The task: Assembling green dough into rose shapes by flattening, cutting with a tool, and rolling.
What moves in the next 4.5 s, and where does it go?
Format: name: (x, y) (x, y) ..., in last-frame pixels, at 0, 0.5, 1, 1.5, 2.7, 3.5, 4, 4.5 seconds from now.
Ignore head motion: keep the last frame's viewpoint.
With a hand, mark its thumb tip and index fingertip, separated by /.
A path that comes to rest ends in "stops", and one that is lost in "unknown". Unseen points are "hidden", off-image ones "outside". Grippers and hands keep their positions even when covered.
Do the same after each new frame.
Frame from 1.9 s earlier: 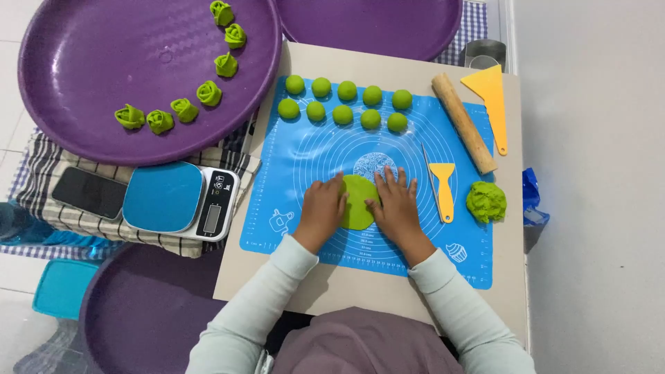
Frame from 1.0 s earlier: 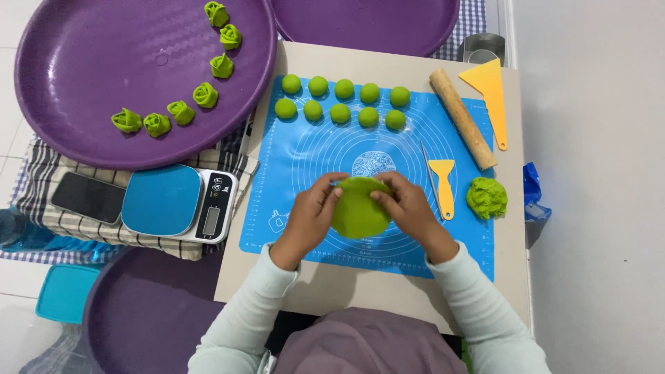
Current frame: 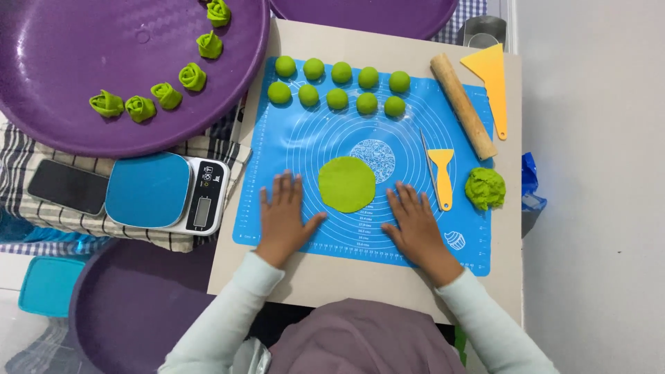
left hand: (328, 215)/(299, 178) (331, 197)/(310, 164) (330, 171)/(326, 156) (327, 170)/(326, 156) (324, 170)/(327, 159) (321, 169)/(324, 156) (314, 164)/(316, 151) (310, 163)/(315, 152)
right hand: (381, 224)/(387, 191) (475, 188)/(485, 174) (478, 194)/(499, 186) (488, 190)/(494, 183) (490, 197)/(491, 190) (480, 211)/(486, 185) (504, 202)/(492, 180) (509, 210)/(506, 199)

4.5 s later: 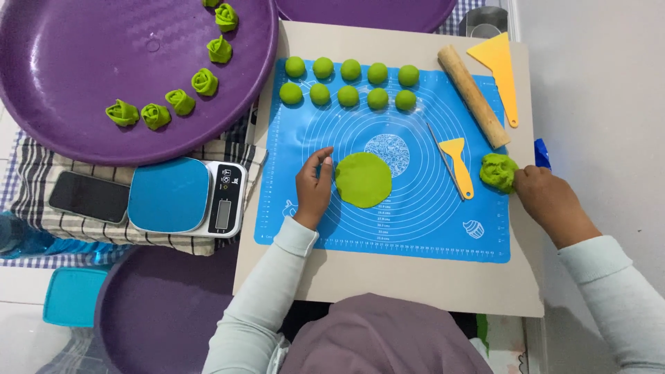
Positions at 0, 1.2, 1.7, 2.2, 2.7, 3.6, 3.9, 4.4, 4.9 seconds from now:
flat green dough disc: (364, 180) (364, 180) (364, 180) (364, 180) (364, 180) (358, 180) (360, 180) (369, 158) (363, 174)
left hand: (329, 159)/(332, 148) (354, 173)/(343, 153) (354, 171)/(351, 155) (359, 175)/(360, 153) (353, 167)/(356, 160) (345, 166)/(340, 155) (345, 166)/(343, 164) (352, 160)/(352, 161) (340, 181)/(335, 172)
right hand: (524, 196)/(521, 185) (486, 176)/(473, 155) (363, 152)/(354, 147) (360, 167)/(359, 140) (360, 166)/(351, 146) (363, 159)/(366, 160) (366, 158)/(366, 161) (385, 147)/(383, 152) (379, 194)/(377, 190)

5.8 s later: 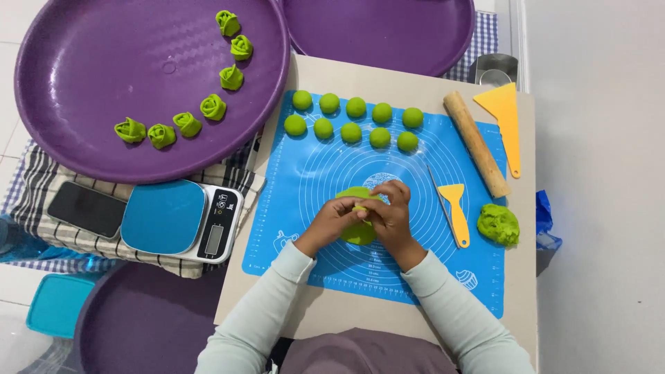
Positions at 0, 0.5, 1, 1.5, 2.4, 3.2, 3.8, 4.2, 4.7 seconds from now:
small green dough piece: (359, 209) (353, 204) (365, 211) (362, 208) (357, 201) (361, 202) (362, 204) (351, 194) (337, 184)
left hand: (367, 212)/(372, 202) (361, 202)/(359, 213) (359, 203)/(379, 203) (364, 200)/(364, 205) (357, 196)/(365, 197) (358, 203)/(368, 200) (358, 203)/(371, 212) (355, 196)/(363, 192) (337, 184)/(347, 182)
right hand: (358, 210)/(360, 204) (350, 215)/(351, 192) (363, 213)/(359, 206) (359, 217)/(348, 189) (360, 210)/(351, 184) (372, 210)/(350, 187) (361, 211)/(355, 200) (375, 201)/(375, 178) (497, 247)/(511, 233)

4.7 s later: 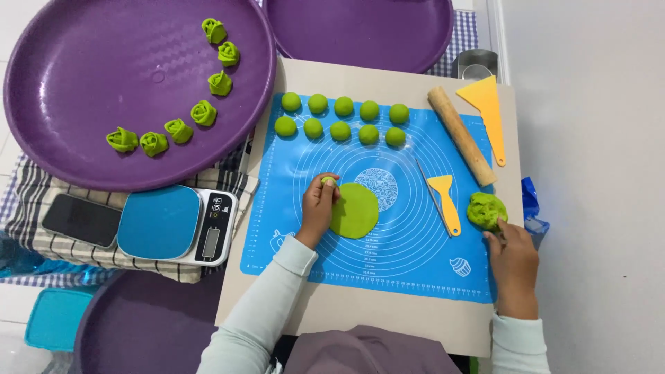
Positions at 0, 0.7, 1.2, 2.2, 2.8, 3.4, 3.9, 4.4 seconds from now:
small green dough piece: (328, 181) (327, 181) (328, 182) (329, 180) (335, 184) (352, 198) (344, 197) (351, 195)
left hand: (328, 181)/(338, 179) (330, 180)/(339, 180) (331, 181)/(340, 181) (331, 180)/(340, 179) (335, 185)/(345, 181) (353, 201)/(363, 188) (342, 193)/(356, 190) (349, 195)/(365, 188)
right hand: (487, 234)/(499, 220) (489, 228)/(496, 218) (487, 224)/(491, 215) (506, 236)/(505, 222) (418, 202)/(421, 192) (346, 196)/(348, 196) (337, 209)/(338, 187) (350, 194)/(346, 191)

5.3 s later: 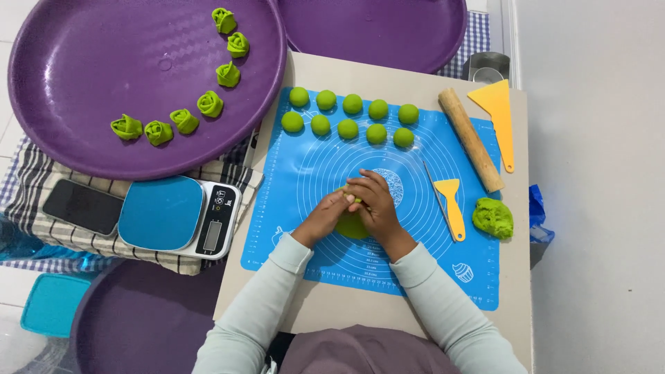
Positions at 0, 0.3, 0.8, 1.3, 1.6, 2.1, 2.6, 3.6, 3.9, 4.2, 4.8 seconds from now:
left hand: (353, 194)/(361, 203) (358, 196)/(375, 194) (342, 191)/(354, 189) (359, 196)/(369, 190) (357, 196)/(365, 195) (345, 190)/(356, 186) (358, 195)/(368, 188) (358, 198)/(370, 192) (359, 199)/(365, 194) (352, 195)/(356, 196) (364, 204)/(363, 198)
right hand: (347, 210)/(343, 188) (362, 199)/(352, 195) (343, 205)/(338, 177) (363, 198)/(350, 191) (361, 205)/(340, 187) (341, 200)/(342, 176) (365, 199)/(344, 189) (370, 199)/(352, 190) (369, 209)/(341, 185) (341, 213)/(340, 181) (368, 207)/(340, 186)

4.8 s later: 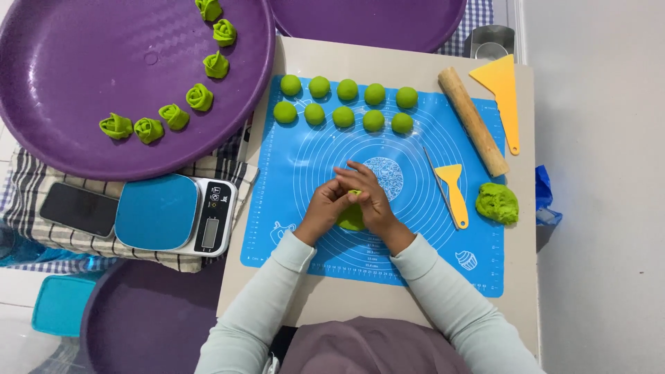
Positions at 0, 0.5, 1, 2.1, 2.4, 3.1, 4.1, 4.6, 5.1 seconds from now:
left hand: (361, 195)/(360, 187) (357, 184)/(360, 176) (344, 185)/(339, 155) (350, 185)/(355, 160) (358, 196)/(352, 161) (345, 192)/(339, 159) (352, 191)/(349, 165) (354, 192)/(364, 190) (346, 189)/(357, 186)
right hand: (363, 197)/(335, 176) (341, 208)/(346, 160) (358, 188)/(349, 175) (353, 199)/(341, 190) (366, 192)/(343, 194) (345, 197)/(341, 179) (342, 206)/(342, 176) (358, 190)/(341, 185) (343, 201)/(339, 171)

